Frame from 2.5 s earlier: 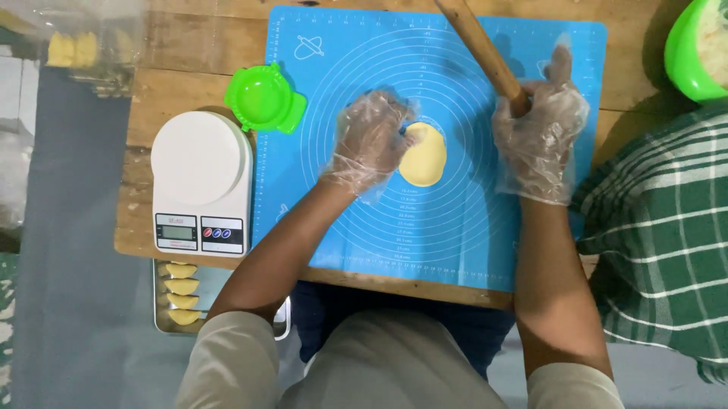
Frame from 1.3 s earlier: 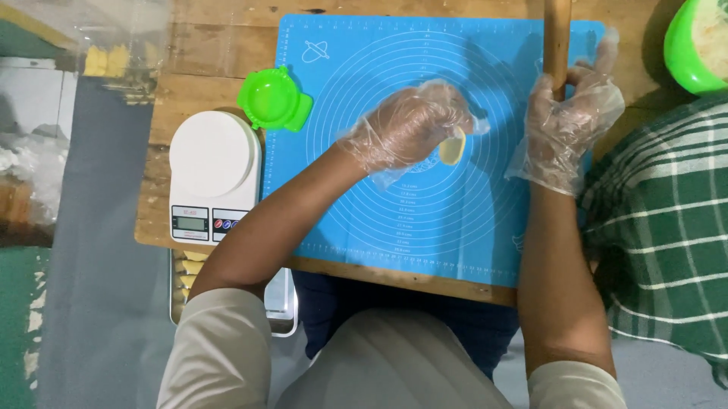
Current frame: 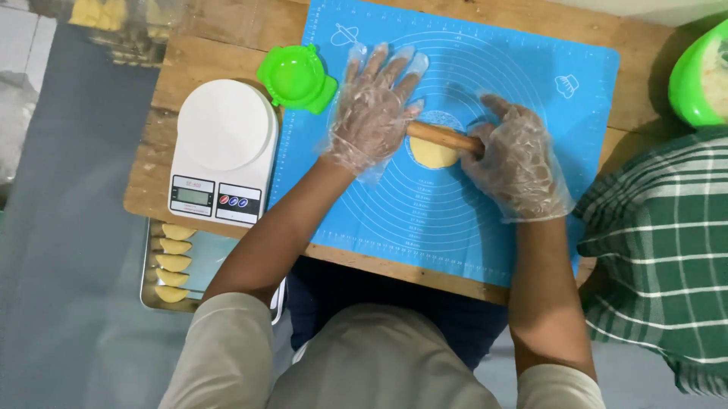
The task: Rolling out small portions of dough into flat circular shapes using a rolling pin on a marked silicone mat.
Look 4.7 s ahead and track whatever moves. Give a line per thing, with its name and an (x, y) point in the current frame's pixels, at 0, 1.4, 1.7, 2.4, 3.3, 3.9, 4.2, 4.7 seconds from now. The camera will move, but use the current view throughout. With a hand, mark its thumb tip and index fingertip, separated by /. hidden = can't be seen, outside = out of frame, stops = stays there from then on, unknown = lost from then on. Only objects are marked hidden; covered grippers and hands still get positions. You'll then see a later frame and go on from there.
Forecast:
wooden rolling pin: (444, 137) (433, 154) (437, 137) (446, 141) (441, 140) (438, 156) (439, 165) (438, 170)
left hand: (421, 106)/(423, 61) (409, 141)/(413, 109) (421, 115)/(423, 79) (429, 140)/(445, 142) (417, 121)/(417, 79) (396, 155)/(407, 131) (390, 163)/(408, 145) (397, 160)/(404, 143)
right hand: (468, 152)/(476, 139) (461, 157)/(483, 119) (471, 126)/(490, 91) (467, 127)/(488, 90) (470, 124)/(493, 83) (459, 169)/(483, 123) (454, 193)/(482, 148) (465, 198)/(479, 160)

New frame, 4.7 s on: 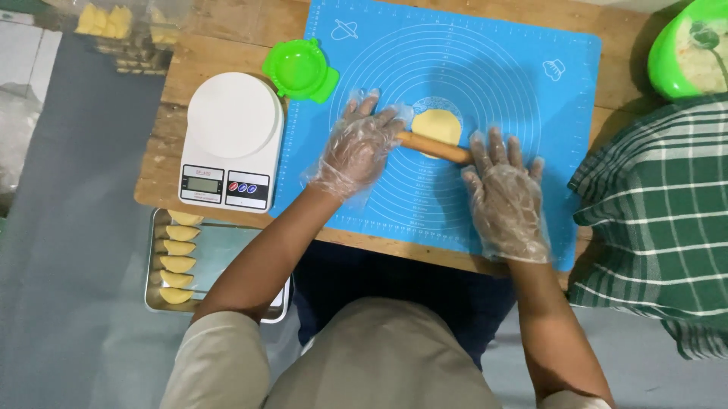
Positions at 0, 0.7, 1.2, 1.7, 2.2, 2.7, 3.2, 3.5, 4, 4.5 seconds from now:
wooden rolling pin: (438, 149) (442, 130) (440, 139) (439, 147) (440, 141) (443, 121) (448, 134) (449, 141) (451, 151) (446, 160)
left hand: (398, 143)/(404, 126) (414, 99)/(423, 68) (403, 125)/(407, 91) (393, 150)/(402, 120) (409, 128)/(406, 94) (416, 95)/(416, 67) (425, 112)/(438, 84) (426, 123)/(441, 96) (417, 137)/(434, 111) (400, 160)/(417, 137)
right hand: (466, 172)/(477, 136) (480, 131)/(500, 99) (474, 149)/(488, 109) (475, 163)/(484, 124) (477, 132)/(484, 100) (477, 88)/(480, 57) (484, 120)/(492, 87) (480, 139)/(495, 103) (471, 168)/(493, 126) (469, 190)/(486, 150)

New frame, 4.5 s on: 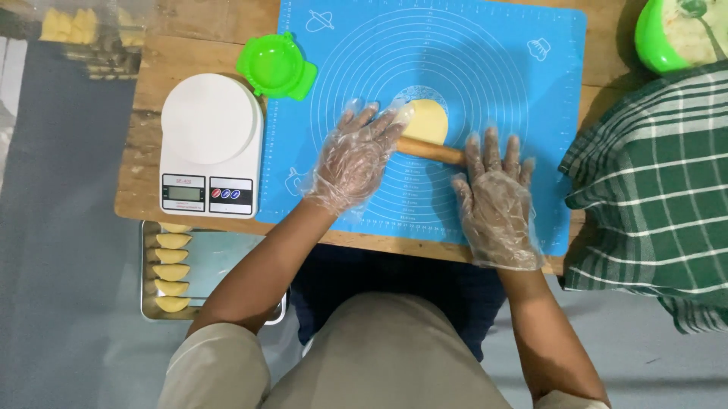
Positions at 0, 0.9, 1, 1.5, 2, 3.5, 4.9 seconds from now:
wooden rolling pin: (433, 151) (431, 122) (432, 119) (438, 110) (443, 104) (438, 102) (434, 138)
left hand: (387, 153)/(402, 129) (401, 72)/(393, 31) (405, 70)/(397, 30) (421, 48)/(416, 7) unknown
right hand: (458, 180)/(473, 138) (467, 90)/(489, 51) (468, 87)/(490, 49) (468, 77)/(493, 39) (479, 61)/(499, 30) (469, 59)/(490, 26) (460, 135)/(481, 96)

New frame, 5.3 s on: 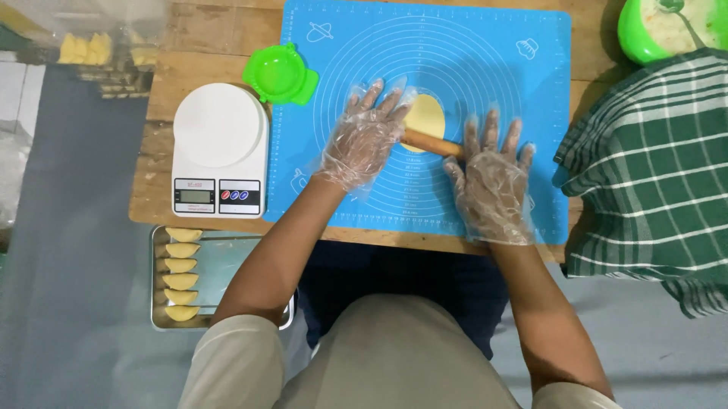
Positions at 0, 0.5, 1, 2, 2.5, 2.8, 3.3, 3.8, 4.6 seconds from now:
wooden rolling pin: (436, 145) (429, 152) (425, 134) (420, 105) (427, 98) (426, 98) (420, 117) (420, 134) (425, 156)
left hand: (403, 133)/(410, 108) (390, 147)/(388, 127) (396, 120)/(378, 84) (395, 59)/(383, 24) (411, 34)/(396, 6) (384, 69)/(389, 46) (384, 95)/(381, 64) (375, 120)/(373, 92) (368, 159)/(367, 134)
right hand: (446, 163)/(472, 122) (454, 169)/(468, 137) (452, 117)/(464, 78) (448, 63)/(469, 29) (469, 47)/(485, 26) (468, 54)/(487, 25) (447, 94)/(468, 60) (435, 135)/(455, 94) (435, 185)/(451, 144)

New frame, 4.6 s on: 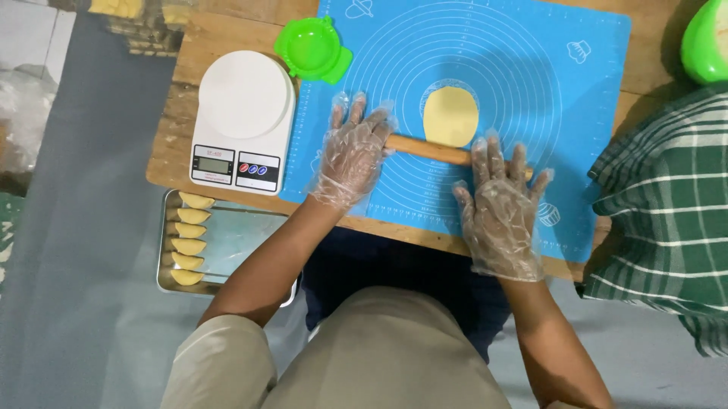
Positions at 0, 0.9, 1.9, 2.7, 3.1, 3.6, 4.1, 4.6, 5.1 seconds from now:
wooden rolling pin: (450, 155) (464, 104) (467, 136) (473, 152) (465, 142) (473, 136) (473, 132) (468, 157) (473, 126)
left hand: (390, 150)/(393, 124) (437, 67)/(437, 27) (438, 116)/(454, 82) (431, 147)/(439, 110) (502, 276)/(537, 277) (596, 275)/(616, 264) (659, 254)/(679, 245) (416, 142)/(418, 119) (418, 93)/(426, 87)
right hand: (457, 187)/(479, 146) (501, 52)/(521, 12) (498, 129)/(524, 95) (480, 171)/(511, 132) (474, 134)/(507, 104) (481, 110)/(513, 80) (480, 107)/(510, 77) (456, 166)/(486, 126) (502, 114)/(531, 86)

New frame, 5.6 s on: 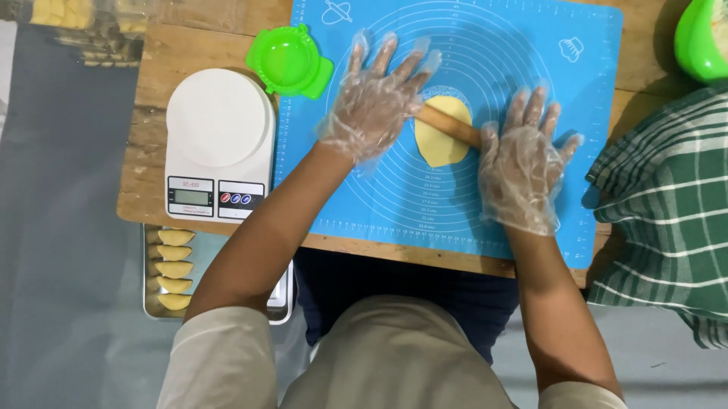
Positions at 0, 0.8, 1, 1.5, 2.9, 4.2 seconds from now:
wooden rolling pin: (463, 132) (464, 168) (463, 167) (462, 144) (542, 154) (586, 152)
left hand: (414, 98)/(436, 59) (384, 165)/(394, 141) (391, 160)/(393, 135) (396, 143)/(410, 112) (421, 95)/(418, 103) (444, 100)/(447, 105)
right hand: (490, 123)/(524, 89) (463, 202)/(492, 157) (475, 175)/(496, 137) (491, 118)/(508, 84) (553, 202)/(571, 192) (585, 207)/(590, 200)

